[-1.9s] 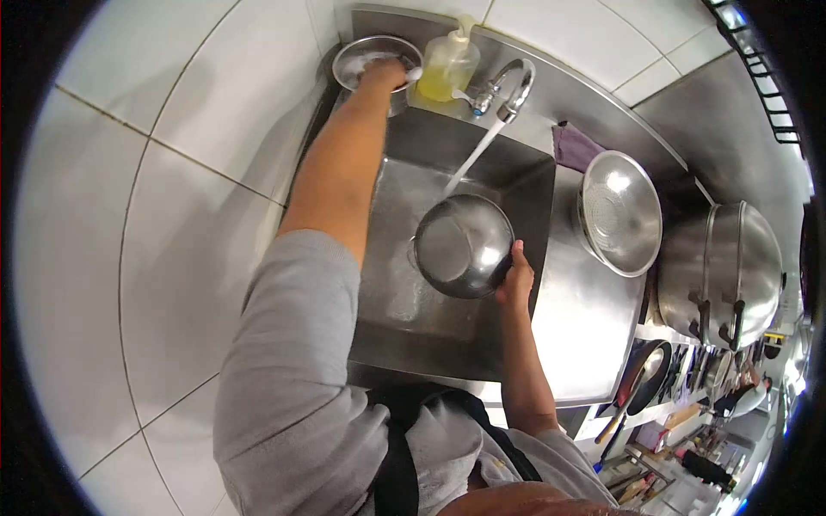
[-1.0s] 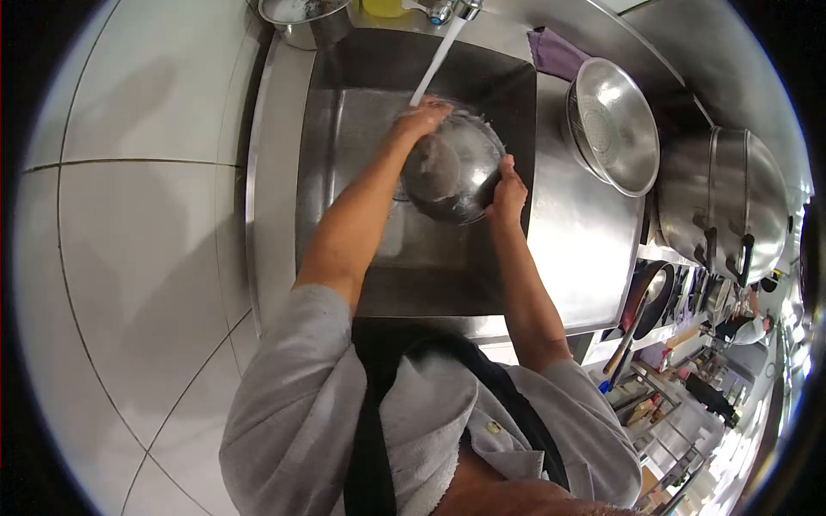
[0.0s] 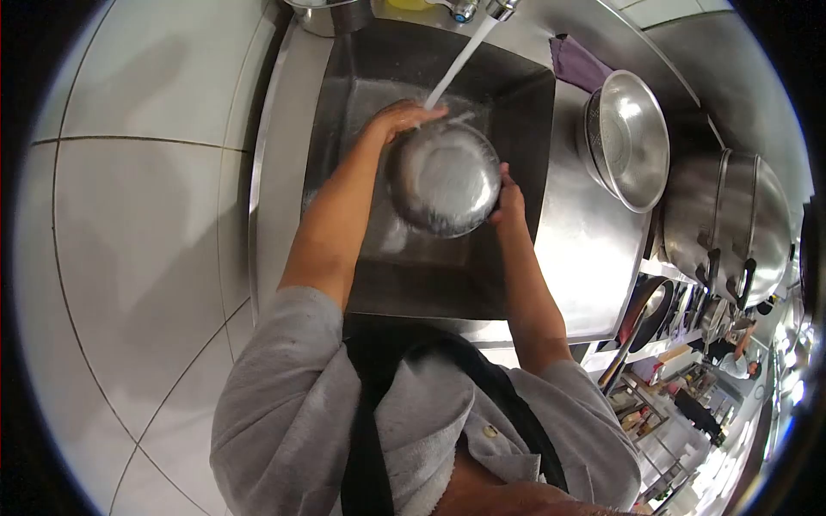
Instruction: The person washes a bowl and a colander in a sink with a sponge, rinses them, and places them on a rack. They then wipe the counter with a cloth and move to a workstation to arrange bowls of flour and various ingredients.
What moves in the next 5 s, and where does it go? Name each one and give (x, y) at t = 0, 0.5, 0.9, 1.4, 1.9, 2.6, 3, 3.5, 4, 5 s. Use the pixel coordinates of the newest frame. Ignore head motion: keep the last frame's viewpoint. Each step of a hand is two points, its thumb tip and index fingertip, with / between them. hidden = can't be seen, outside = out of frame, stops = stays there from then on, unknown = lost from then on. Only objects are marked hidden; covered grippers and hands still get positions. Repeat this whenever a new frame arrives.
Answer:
steel mixing bowl: (444, 178) (429, 154) (408, 140) (451, 124) (426, 118) (427, 112) (400, 118) (402, 118) (445, 109) (451, 108)
pale blue sponge: (473, 144) (439, 147) (430, 118) (433, 159) outside stops
left hand: (446, 114)/(435, 115) (442, 166)/(440, 134) (434, 128)/(434, 107) (430, 156)/(447, 140) (437, 138)/(443, 97) (413, 79)/(419, 77) (350, 107)/(358, 109) (340, 80)/(352, 87) (479, 157)/(476, 152) (452, 126)/(459, 107)
right hand: (505, 163)/(486, 166) (437, 131)/(423, 141) (447, 177)/(444, 176) (478, 160)/(472, 158) (466, 137)/(458, 144) (419, 89)/(421, 80) (463, 95)/(455, 90) (467, 96)/(452, 98) (477, 128)/(468, 129) (484, 146)/(479, 140)

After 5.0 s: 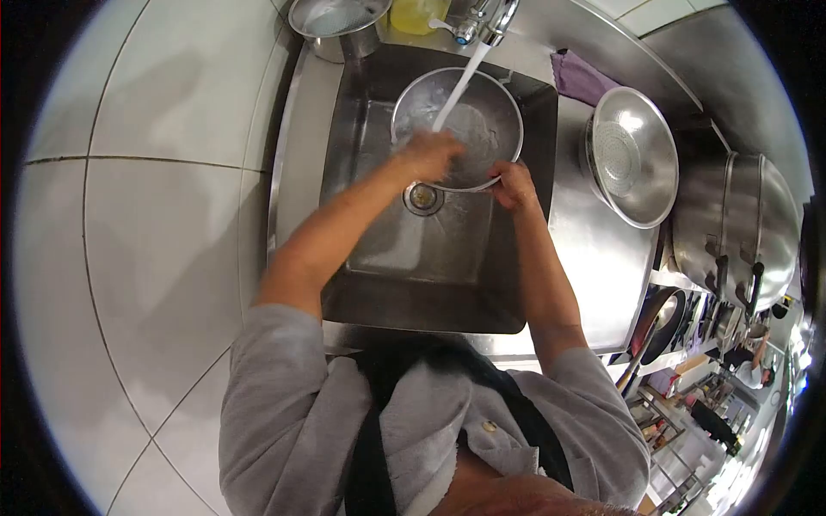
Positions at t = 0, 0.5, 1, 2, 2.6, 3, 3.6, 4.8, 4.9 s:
steel mixing bowl: (457, 129) (445, 139) (422, 121) (464, 121) hidden (553, 284) hidden hidden hidden
steel colander: (634, 157) (634, 157) (634, 157) (634, 157) (634, 157) (634, 157) (634, 157) (660, 182) (664, 192)
left hand: (458, 147)/(465, 128) (433, 165)/(433, 163) (384, 100)/(392, 100) (447, 183)/(442, 175) unknown
right hand: (489, 165)/(484, 159) (470, 108)/(468, 115) (467, 119)/(466, 126) (510, 137)/(483, 142) (610, 327)/(587, 285) (681, 390)/(679, 334) (596, 357)/(583, 331) (694, 224)/(685, 225) (709, 243)/(698, 241)

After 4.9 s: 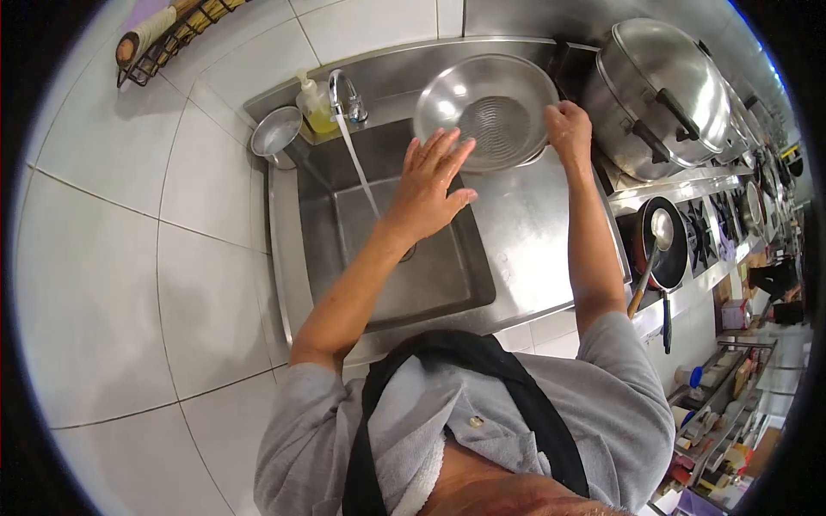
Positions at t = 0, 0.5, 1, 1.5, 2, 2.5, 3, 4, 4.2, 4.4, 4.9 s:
steel colander: (487, 112) (370, 178) (357, 248) (291, 276) (306, 264) (258, 212) hidden hidden hidden hidden hidden
smaller steel bowl: (532, 157) (532, 157) (458, 141) (362, 203) outside hidden hidden hidden hidden hidden hidden
left hand: (472, 182)/(471, 147) (327, 176)/(333, 175) (326, 239)/(330, 243) (258, 304)/(266, 311) (271, 281)/(281, 287) (197, 260)/(214, 267) unknown
right hand: (548, 109)/(549, 118) (431, 178)/(444, 158) (481, 182)/(492, 172) (408, 194)/(394, 206) outside/(340, 13) outside (493, 255)/(470, 257) (545, 278)/(531, 280) (546, 309)/(535, 313) (537, 364)/(532, 373) (575, 410)/(567, 411)

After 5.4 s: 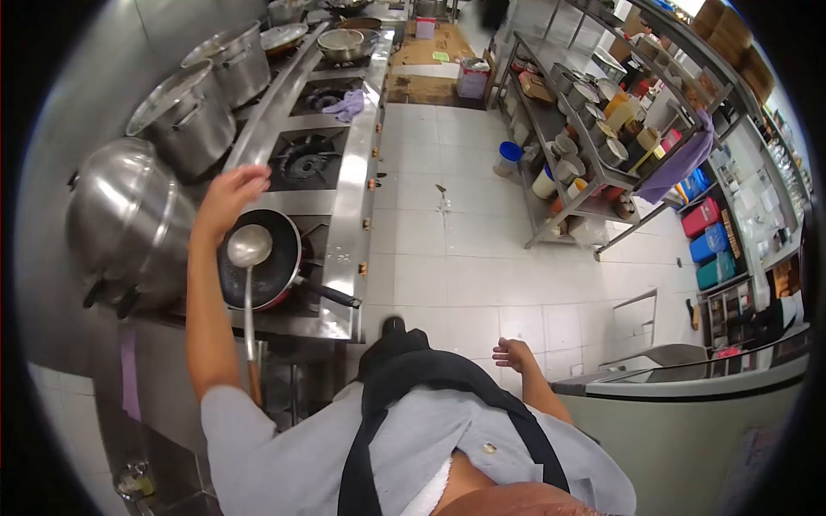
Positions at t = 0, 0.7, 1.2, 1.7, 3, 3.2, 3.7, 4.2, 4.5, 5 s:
small lilac wiping cloth: (346, 106) (350, 98) (426, 89) (459, 122) (164, 425) (218, 428) hidden hidden hidden hidden
knotted purple towel: (679, 160) (679, 160) (679, 160) (679, 160) (679, 160) (679, 160) (679, 160) (679, 160) (679, 160) (697, 159)
left hand: (260, 184)/(266, 175) (354, 105)/(348, 98) (426, 77)/(429, 84) (506, 130)/(508, 113) (175, 430)/(170, 424) (230, 435)/(219, 425) (432, 343)/(423, 328) (455, 314)/(445, 314) (652, 198)/(647, 197) (706, 190)/(695, 186)
right hand: (500, 340)/(497, 344) (539, 288)/(535, 294) (495, 130)/(485, 134) (464, 149)/(443, 147) (429, 410)/(439, 414) (441, 400)/(443, 409) (527, 361)/(522, 364) (569, 347)/(562, 349) (621, 311)/(615, 314) (700, 216)/(699, 214)

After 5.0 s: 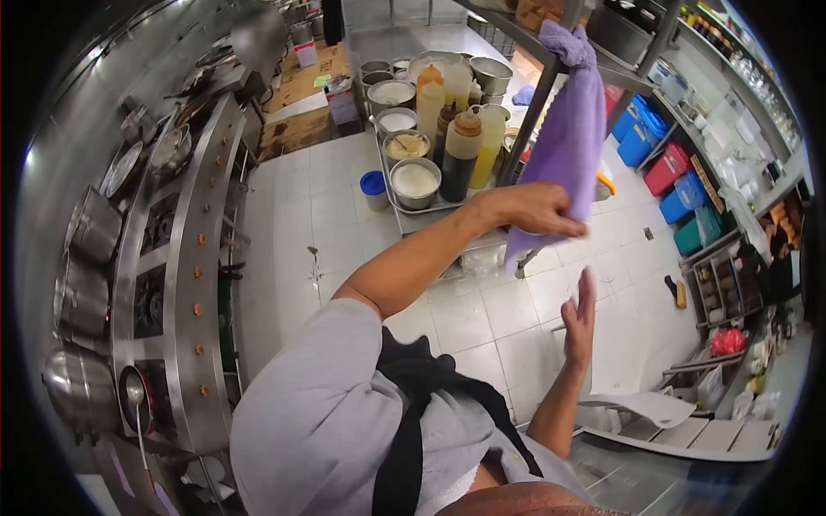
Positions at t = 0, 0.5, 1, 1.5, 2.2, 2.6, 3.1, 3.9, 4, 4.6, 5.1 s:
knotted purple towel: (563, 148) (592, 176) (547, 115) stops
steel pot partly filled with flour: (490, 74) (490, 74) (490, 74) (490, 74) (490, 74) (490, 74) (494, 71) (471, 24) (461, 20) (381, 18) (415, 25)
steel pot full of white powder: hidden hidden hidden hidden hidden hidden hidden (492, 83) (498, 94) (513, 96) (481, 32)
left hand: (580, 238)/(554, 225) (613, 244)/(628, 187) (332, 225)/(345, 221) (263, 223)/(257, 226) (269, 145)/(268, 149) (367, 26)/(371, 29) (482, 53)/(482, 57) (461, 10)/(461, 15) (449, 11)/(451, 14) (370, 18)/(369, 21) (407, 21)/(406, 24)
right hand: (570, 299)/(584, 276) (591, 248)/(607, 236) (457, 276)/(456, 284) (359, 217)/(359, 228) (343, 160)/(343, 169) (327, 98)/(326, 108) (346, 88)/(352, 96) (495, 79)/(502, 85) (501, 95)/(503, 98) (520, 96)/(519, 99) (482, 28)/(485, 31)

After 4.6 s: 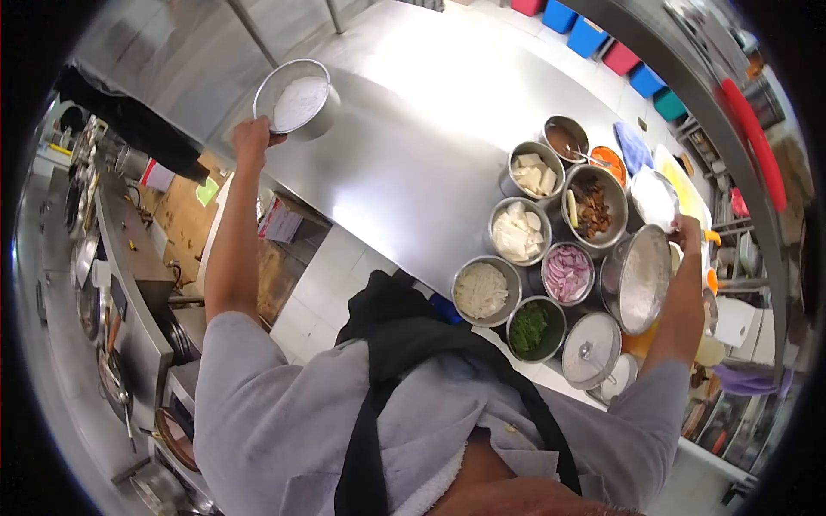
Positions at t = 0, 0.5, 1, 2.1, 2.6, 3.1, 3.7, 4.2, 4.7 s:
steel pot partly filled with flour: (298, 101) (352, 56) (359, 57) stops
steel pot full of white powder: (653, 200) (624, 107) (457, 97) (450, 95) stops
wide steel bowl of flour: (640, 279) (640, 279) (640, 279) (643, 281) (604, 87) (564, 89) stops
steel pot of cream-colored powder: hidden hidden hidden hidden (627, 287) (627, 287) (635, 299) (605, 188) (298, 122)
steel pot of seasoning with ladle: (591, 350) (591, 350) (591, 350) (591, 350) (591, 350) (591, 350) (587, 364) (603, 360) (393, 175)
left hand: (266, 119)/(270, 125) (327, 57)/(327, 64) (335, 56)/(331, 52) (647, 233)/(640, 231) (574, 62)/(565, 61) (572, 83)/(556, 71) (651, 264)/(649, 251) (580, 133)/(566, 129) (273, 118)/(268, 124)
right hand: (675, 216)/(674, 220) (654, 124)/(657, 129) (474, 102)/(477, 106) (554, 442)/(550, 430) (555, 414)/(549, 407) (581, 384)/(568, 384) (578, 397)/(574, 395) (600, 412)/(598, 408) (408, 199)/(406, 204)

